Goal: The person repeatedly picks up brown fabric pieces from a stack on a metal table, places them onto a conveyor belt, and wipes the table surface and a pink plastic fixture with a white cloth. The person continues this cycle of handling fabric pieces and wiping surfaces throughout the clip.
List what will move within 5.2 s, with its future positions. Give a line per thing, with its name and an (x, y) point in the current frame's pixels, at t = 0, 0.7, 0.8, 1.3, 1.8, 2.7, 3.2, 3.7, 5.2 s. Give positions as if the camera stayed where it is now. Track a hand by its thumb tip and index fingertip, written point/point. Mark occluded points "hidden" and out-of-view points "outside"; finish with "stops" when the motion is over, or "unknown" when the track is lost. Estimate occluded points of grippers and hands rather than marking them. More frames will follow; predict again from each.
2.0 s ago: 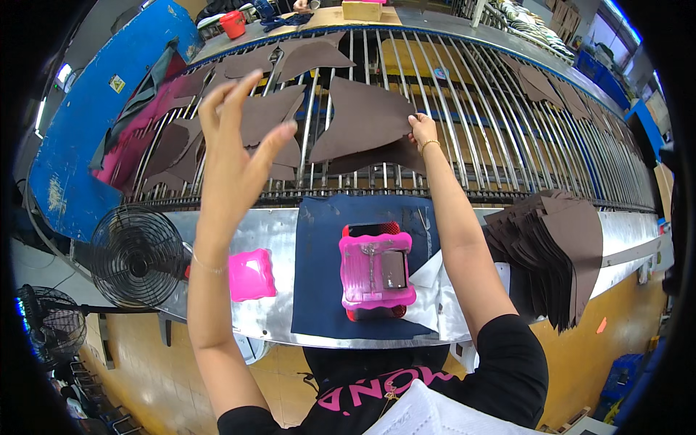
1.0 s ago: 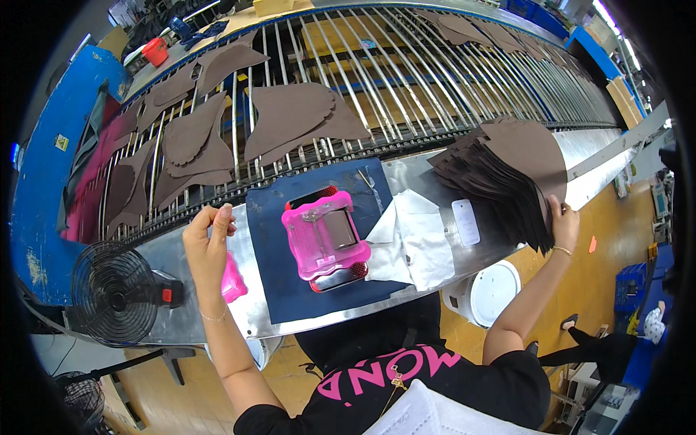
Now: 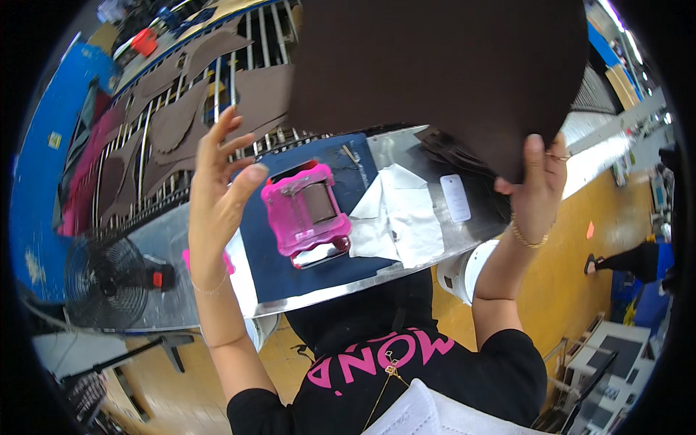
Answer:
brown scalloped fabric piece: (437, 71) (216, 130) (230, 130) (417, 133) (445, 68) (285, 84) stops
brown scalloped fabric piece: hidden (517, 136) (517, 136) (517, 136) (517, 136) (517, 136) (523, 123) (538, 139) (278, 136)
left hand: (258, 159)/(239, 116) (146, 243)/(149, 242) (163, 241)/(166, 240) (288, 191)/(285, 186) (393, 38)/(363, 55) (271, 103)/(279, 107) (203, 124)/(208, 119) (208, 136)/(216, 125) (201, 231)/(200, 234)
right hand: (536, 129)/(528, 118) (312, 192)/(309, 175) (330, 188)/(325, 172) (452, 187)/(453, 185) (536, 129)/(530, 119) (554, 182)/(561, 186) (548, 185)/(561, 196) (557, 180)/(567, 173) (370, 184)/(365, 175)

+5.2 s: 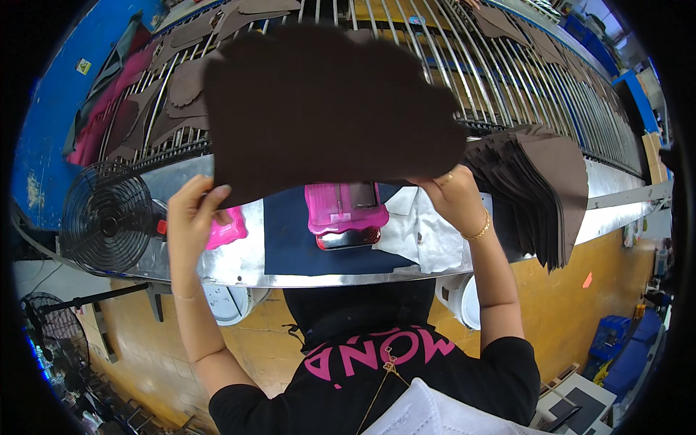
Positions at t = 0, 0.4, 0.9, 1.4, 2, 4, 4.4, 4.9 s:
brown scalloped fabric piece: (326, 109) (479, 160) (497, 101) outside (300, 40) (325, 66) stops
left hand: (224, 188)/(222, 192) (331, 171)/(333, 162) (470, 38)/outside (299, 16)/(294, 14) (292, 64)/(291, 62) (215, 179)/(210, 153) (220, 179)/(215, 153) (219, 185)/(214, 159)
right hand: (413, 181)/(410, 171) (488, 202)/(489, 200) (583, 154)/(582, 146) (562, 142)/(567, 130) (521, 202)/(524, 194) (414, 221)/(412, 201) (424, 228)/(414, 216) (426, 238)/(416, 229)

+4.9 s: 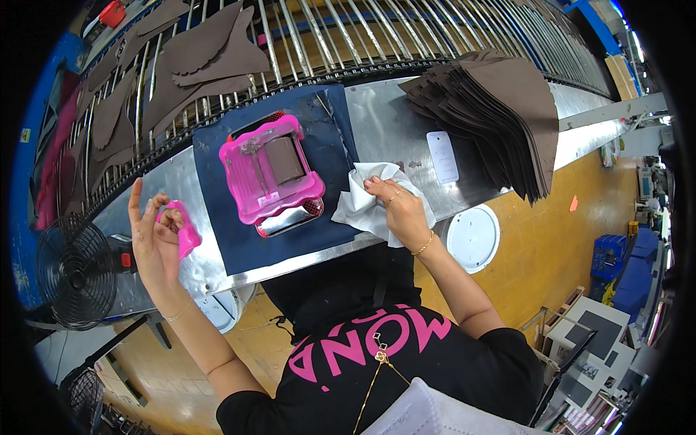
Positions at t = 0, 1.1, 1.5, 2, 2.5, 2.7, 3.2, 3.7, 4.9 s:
white cloth: (376, 201) (408, 161) (398, 136) (390, 160) (393, 159) (391, 159) (392, 177) (398, 207) (400, 182)
left hand: (151, 205)/(143, 180) (140, 238)/(128, 206) (148, 256)/(130, 212) (158, 251)/(137, 208) (166, 248)/(146, 207) (167, 249)/(151, 208) (170, 256)/(158, 215) (176, 274)/(165, 231) (400, 232)/(365, 174)
right hand: (384, 195)/(371, 188) (413, 139)/(402, 138) (410, 116)/(404, 103) (401, 146)/(395, 144) (406, 181)/(405, 159) (408, 172)/(397, 152) (407, 188)/(392, 173) (414, 219)/(398, 207) (406, 180)/(396, 163)

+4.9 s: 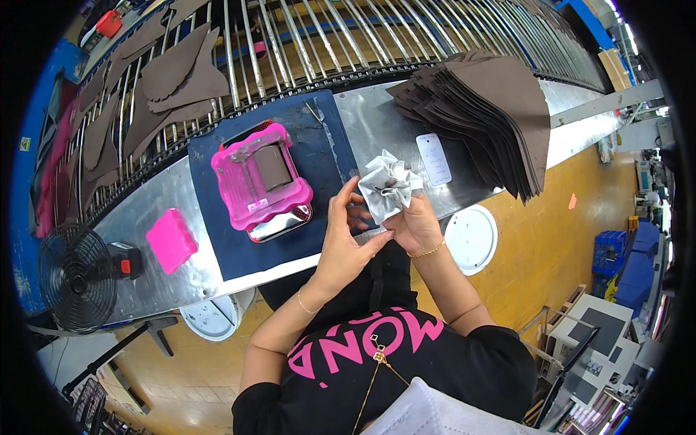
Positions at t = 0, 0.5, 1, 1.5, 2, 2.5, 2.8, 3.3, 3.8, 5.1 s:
white cloth: (388, 186) (390, 197) (394, 213) (398, 206) (377, 150) (358, 138) (357, 173) (372, 214) (393, 179) (383, 196)
left hand: (389, 235)/(353, 179) (378, 222)/(375, 195) (373, 222)/(382, 203) (382, 238)/(374, 202) (363, 234)/(360, 226) (334, 239)/(324, 237) (330, 244)/(319, 243) (333, 237)/(321, 236) stops
right hand: (393, 184)/(383, 167) (388, 198)/(384, 183) (380, 241)/(376, 184) (388, 222)/(393, 191) (386, 149)/(374, 142) (366, 140)/(356, 131) (368, 179)/(353, 174) (390, 220)/(375, 214) (388, 176)/(378, 169) (396, 210)/(385, 196)

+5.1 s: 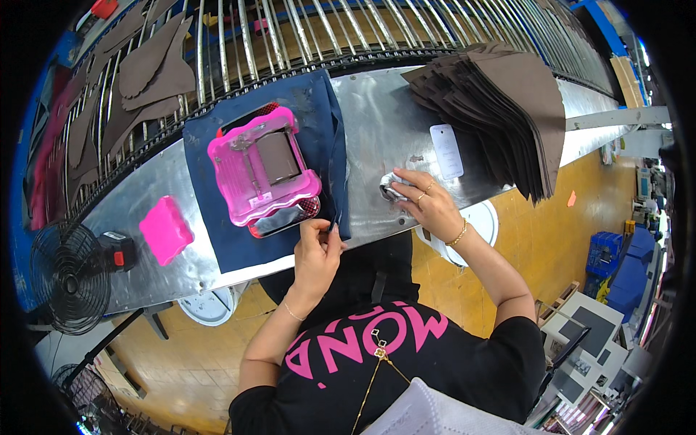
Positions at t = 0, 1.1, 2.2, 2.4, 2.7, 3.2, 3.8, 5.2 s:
white cloth: (391, 187) (385, 206) (350, 100) (370, 180) (395, 178) (400, 219) (411, 196) (342, 111)
left hand: (337, 229)/(326, 225) (339, 232)/(328, 229) (340, 231)/(327, 226) (341, 232)/(328, 228) (341, 233)/(328, 228) (343, 233)/(331, 229) (346, 232)/(335, 229) (366, 260)/(365, 252)
right hand: (404, 202)/(394, 187) (399, 211)/(391, 208) (363, 114)/(355, 108) (387, 188)/(376, 183) (413, 186)/(401, 180) (414, 224)/(404, 219) (425, 200)/(418, 193) (354, 123)/(351, 112)

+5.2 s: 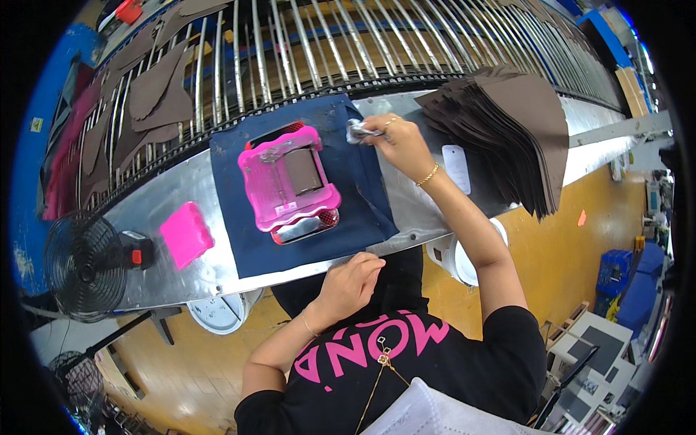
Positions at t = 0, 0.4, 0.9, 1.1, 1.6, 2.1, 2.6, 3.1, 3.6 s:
white cloth: (360, 132) (388, 207) (226, 160) (244, 185) (244, 140) (261, 167) (269, 142) (264, 151) (287, 140)
pink plastic roller fixture: (288, 181) (288, 181) (296, 183) (300, 186) (302, 184) (303, 186) (300, 184) (303, 184) hidden
left hand: (379, 271)/(379, 262) (306, 276)/(229, 267) (300, 248)/(200, 172) (305, 245)/(207, 167) (306, 235)/(212, 163) (306, 235)/(216, 162) (307, 234)/(218, 159) (308, 234)/(222, 160) unknown
right hand: (371, 143)/(368, 133) (397, 207)/(390, 195) (242, 150)/(223, 158) (257, 171)/(243, 188) (268, 136)/(247, 143) (286, 162)/(273, 165) (285, 125)/(281, 137) (279, 136)/(266, 151) (296, 119)/(282, 144)

